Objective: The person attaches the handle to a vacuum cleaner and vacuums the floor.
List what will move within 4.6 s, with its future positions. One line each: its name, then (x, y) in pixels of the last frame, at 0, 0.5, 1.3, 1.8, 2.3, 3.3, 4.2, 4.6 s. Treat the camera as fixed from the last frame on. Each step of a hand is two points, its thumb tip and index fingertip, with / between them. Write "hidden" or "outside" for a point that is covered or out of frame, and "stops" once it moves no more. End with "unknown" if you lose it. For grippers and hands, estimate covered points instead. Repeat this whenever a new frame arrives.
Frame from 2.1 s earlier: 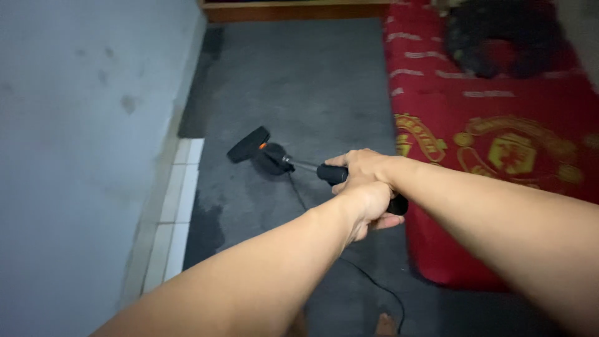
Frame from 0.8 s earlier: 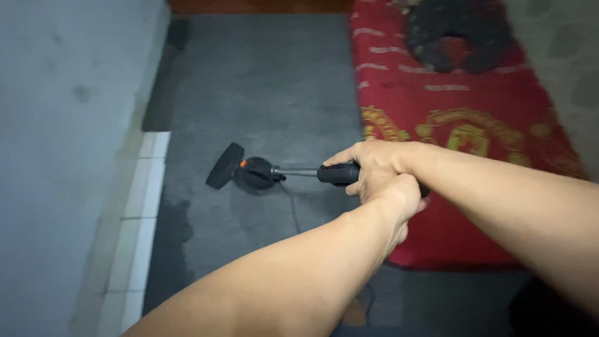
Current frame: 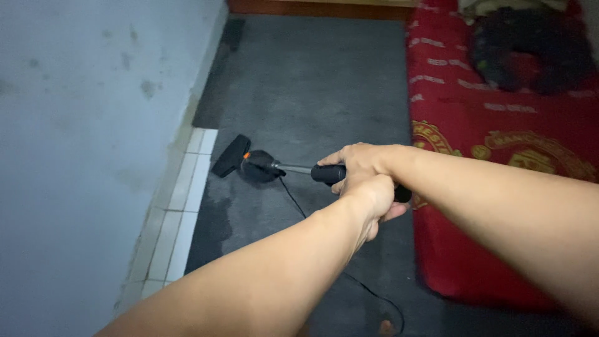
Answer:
black stick vacuum cleaner: (270, 167) (352, 205) (324, 214) (278, 190) (353, 217) (307, 236) (281, 188) (386, 198)
left hand: (372, 180)/(365, 193) (511, 215)/(475, 211) (496, 221)/(421, 214) (406, 186)/(362, 193) (514, 233)/(470, 225) (467, 269)/(449, 264) (392, 263)/(333, 215) (516, 312)/(438, 239)
right hand: (336, 194)/(318, 167) (469, 222)/(428, 201) (419, 221)/(382, 200) (354, 197)/(327, 174) (443, 236)/(413, 205) (396, 267)/(379, 228) (328, 217)/(335, 187) (429, 234)/(436, 204)

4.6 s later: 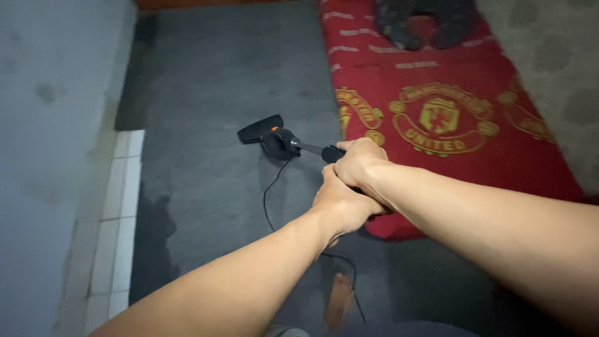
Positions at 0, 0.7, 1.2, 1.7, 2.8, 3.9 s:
black stick vacuum cleaner: (287, 144) (283, 147) (262, 103) (274, 85) outside outside
left hand: (393, 207)/(339, 170) (334, 231)/(307, 179) (288, 165)/(274, 127) (298, 140)/(280, 130) (319, 11)/(305, 14) (346, 1)/(331, 2)
right hand: (332, 169)/(338, 143) (305, 173)/(324, 156) (283, 120)/(290, 125) (291, 104)/(296, 108) (309, 9)/(322, 7) (328, 9)/(335, 6)

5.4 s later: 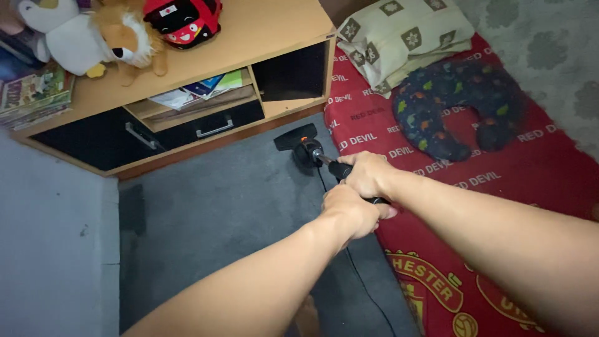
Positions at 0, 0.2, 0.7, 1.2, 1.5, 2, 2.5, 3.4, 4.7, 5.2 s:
black stick vacuum cleaner: (313, 155) (309, 161) (368, 203) (453, 256) (417, 229) (315, 181) (284, 178) (355, 284) (272, 214) (275, 284)
left hand: (396, 214)/(369, 214) (392, 223)/(367, 219) (512, 279)/(464, 270) outside outside/(527, 250) (407, 221)/(392, 229) (339, 225)/(334, 231) outside (325, 278)/(308, 282) outside
right hand: (341, 188)/(338, 163) (341, 198)/(337, 172) (425, 247)/(409, 212) (565, 300)/(508, 258) (510, 252)/(467, 220) (353, 206)/(351, 177) (304, 199)/(311, 180) (398, 323)/(392, 273) (286, 229)/(301, 224) (276, 293)/(292, 308)

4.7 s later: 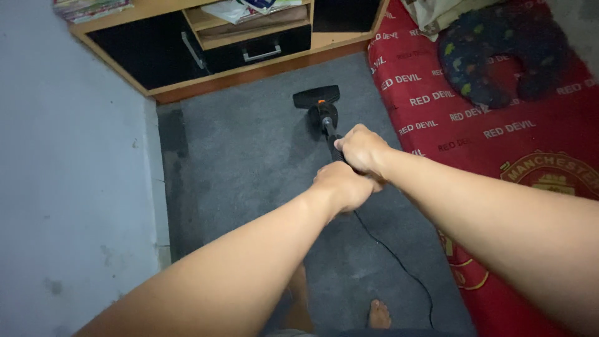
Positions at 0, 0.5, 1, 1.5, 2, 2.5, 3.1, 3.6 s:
black stick vacuum cleaner: (325, 120) (331, 180) (329, 196) (304, 131) (286, 118) (313, 155) (345, 204) (286, 165)
left hand: (379, 181)/(356, 187) (356, 254)/(341, 253) (390, 274)/(375, 268) (376, 207)/(378, 203) (328, 192)/(333, 178) (394, 232)/(388, 229) (471, 267)/(468, 270) (384, 218)/(375, 224)
right hand: (335, 139)/(347, 139) (327, 191)/(337, 211) (335, 236)/(347, 232) (327, 172)/(348, 158) (298, 160)/(318, 154) (354, 198)/(363, 168) (420, 249)/(410, 220) (337, 199)/(344, 180)

